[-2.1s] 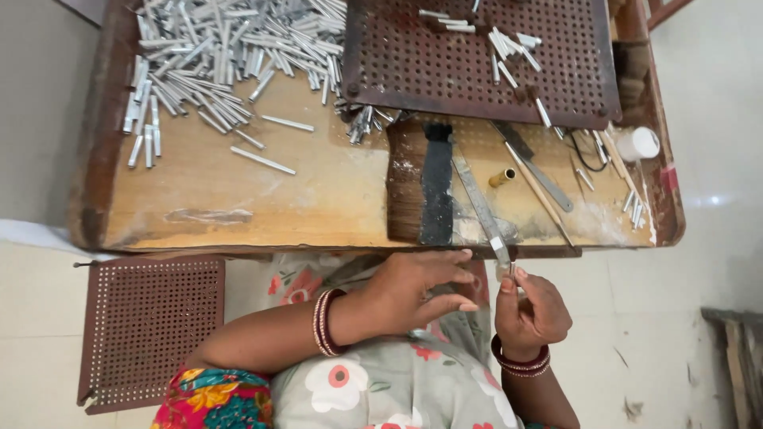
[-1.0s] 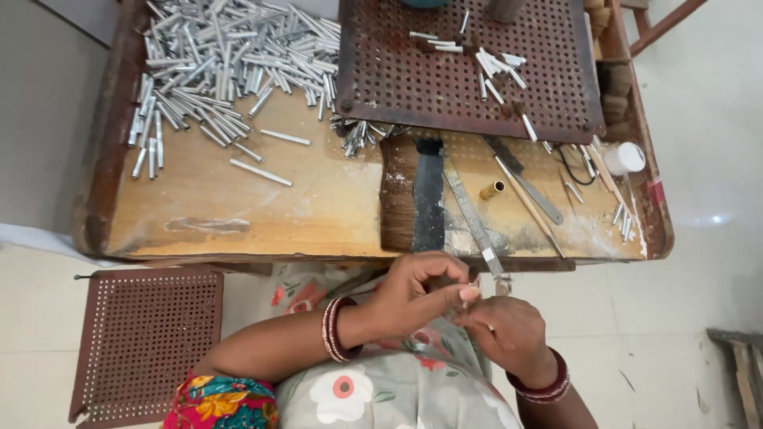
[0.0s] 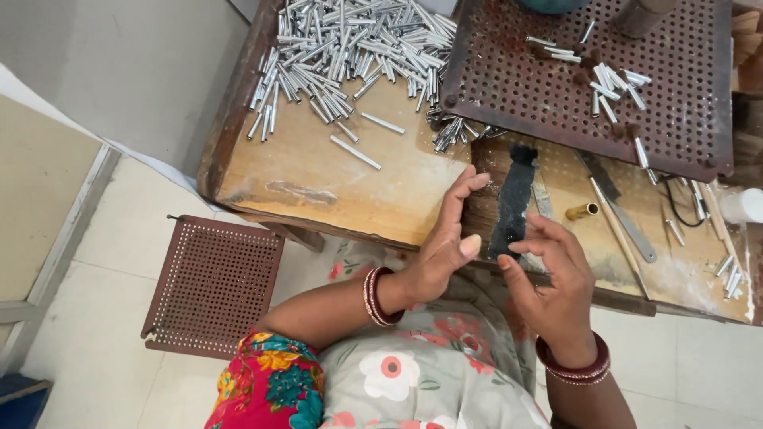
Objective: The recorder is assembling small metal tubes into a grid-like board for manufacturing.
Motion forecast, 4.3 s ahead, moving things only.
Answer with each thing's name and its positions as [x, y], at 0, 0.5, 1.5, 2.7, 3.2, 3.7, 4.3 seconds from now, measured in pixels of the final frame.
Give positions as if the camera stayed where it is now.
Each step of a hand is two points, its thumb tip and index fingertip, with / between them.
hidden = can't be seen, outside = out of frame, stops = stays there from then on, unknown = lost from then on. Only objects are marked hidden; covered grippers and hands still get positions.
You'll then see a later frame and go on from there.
short brass tube: [581, 211] [581, 211] [581, 211] [581, 211] [581, 211] [605, 225] [619, 225]
tuft of brown bristles: hidden [474, 241] [518, 264] hidden hidden [603, 219] [612, 218]
left hand: [475, 242]/[479, 175] [463, 246]/[465, 218] [515, 269]/[511, 267] [598, 247]/[629, 169] [563, 231]/[580, 168] [509, 201]/[500, 188] [494, 206]/[487, 197]
right hand: [502, 258]/[515, 244] [481, 235]/[488, 239] [516, 280]/[528, 260] [589, 235]/[614, 210] [584, 230]/[635, 196] [589, 221]/[601, 213] [577, 224]/[601, 223]

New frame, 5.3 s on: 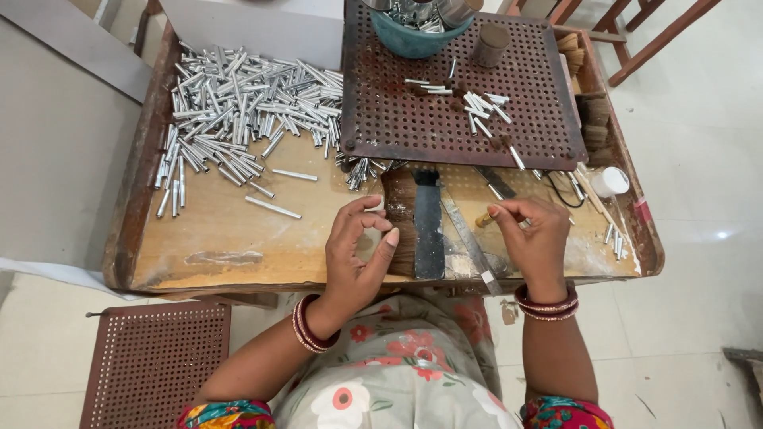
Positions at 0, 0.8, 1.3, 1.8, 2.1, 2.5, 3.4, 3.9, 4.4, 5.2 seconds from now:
small silver tube: hidden hidden hidden hidden hidden [469, 297] [451, 273] [445, 274] [440, 267] [480, 254]
tuft of brown bristles: [494, 212] [481, 259] [462, 260] [500, 251] [491, 254] [481, 275] [463, 274] hidden hidden hidden
left hand: [393, 234]/[385, 227] [465, 256]/[464, 257] [455, 262]/[448, 260] [280, 130]/[273, 119] [370, 198]/[398, 166] [462, 304]/[464, 296] [438, 274]/[438, 263] [433, 277]/[435, 267] [434, 272]/[431, 261] [390, 228]/[397, 216]
right hand: [490, 208]/[491, 209] [503, 265]/[490, 252] [470, 260]/[475, 254] [506, 248]/[507, 246] [498, 252]/[500, 249] [491, 267]/[491, 265] [473, 271]/[468, 267] [455, 276]/[464, 262] [459, 297]/[472, 245] [491, 259]/[490, 248]

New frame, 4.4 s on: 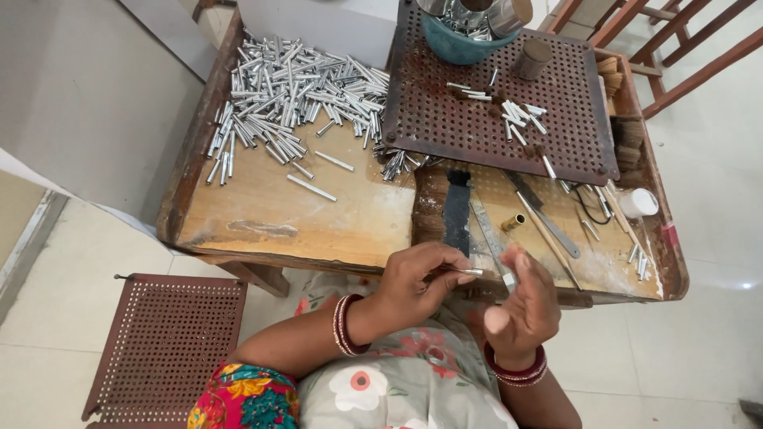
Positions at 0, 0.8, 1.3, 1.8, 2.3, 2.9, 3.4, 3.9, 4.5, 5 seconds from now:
thin wooden stick: [548, 240] [548, 240] [548, 240] [549, 313] [484, 275] [531, 233] stops
small silver tube: [470, 272] [509, 264] [451, 234] [433, 219] [444, 238] [476, 278] [468, 284] [461, 286] [486, 297] [515, 315]
tuft of brown bristles: hidden hidden [444, 227] [423, 208] [426, 220] [469, 267] hidden hidden [478, 278] [509, 301]
left hand: [463, 276]/[462, 264] [424, 227]/[432, 217] [451, 243]/[455, 236] [429, 223]/[433, 222] [438, 237]/[442, 237] [473, 277]/[470, 272] [457, 260]/[457, 265] [452, 257]/[450, 266] [479, 295]/[478, 298] [465, 335]/[464, 314]
right hand: [488, 301]/[504, 254] [520, 270]/[519, 260] [529, 235]/[537, 228] [543, 281]/[549, 275] [489, 280]/[498, 275] [473, 290]/[483, 272] [467, 294]/[475, 283] [461, 296]/[470, 289] [482, 310]/[494, 303] [522, 321]/[521, 313]

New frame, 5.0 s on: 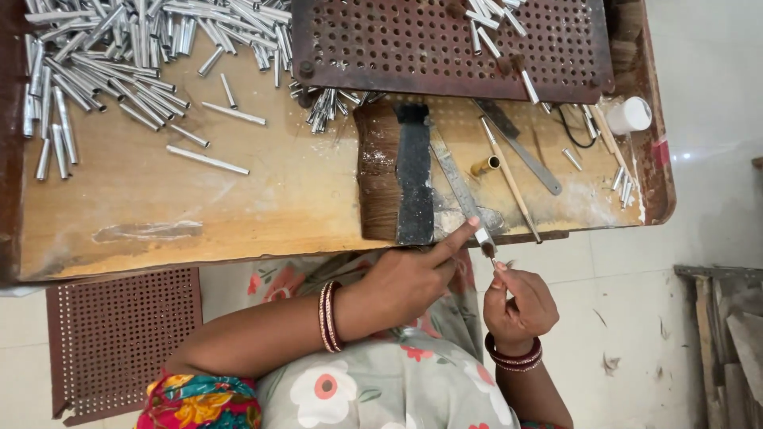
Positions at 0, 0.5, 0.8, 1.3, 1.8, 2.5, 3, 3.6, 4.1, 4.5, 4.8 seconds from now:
short brass tube: [484, 166] [484, 166] [484, 166] [484, 166] [484, 166] [484, 166] [484, 166] [484, 166] [500, 148] stops
small silver tube: [496, 266] [491, 259] [453, 248] hidden hidden hidden hidden hidden hidden hidden hidden
tuft of brown bristles: [489, 250] [484, 244] [448, 228] hidden hidden hidden hidden hidden hidden hidden hidden
tuft of brown bristles: hidden hidden hidden hidden hidden [378, 211] [426, 211] [442, 248] [510, 150] stops
left hand: [441, 294]/[439, 271] [463, 278]/[463, 259] [455, 252]/[455, 253] [377, 179]/[367, 135] [408, 251]/[372, 155] [369, 226]/[367, 201] [372, 228]/[367, 212] [432, 258]/[430, 253] [501, 173]/[519, 85] [492, 157]/[515, 99] [485, 167]/[521, 80]
right hand: [504, 271]/[503, 264] [495, 268]/[500, 263] [454, 273]/[463, 263] [514, 3]/outside [423, 229]/[429, 204] [389, 205]/[397, 205] [433, 220]/[442, 212] [440, 257]/[444, 238] [522, 142]/[518, 144] [506, 149]/[507, 147] [481, 197]/[524, 126]

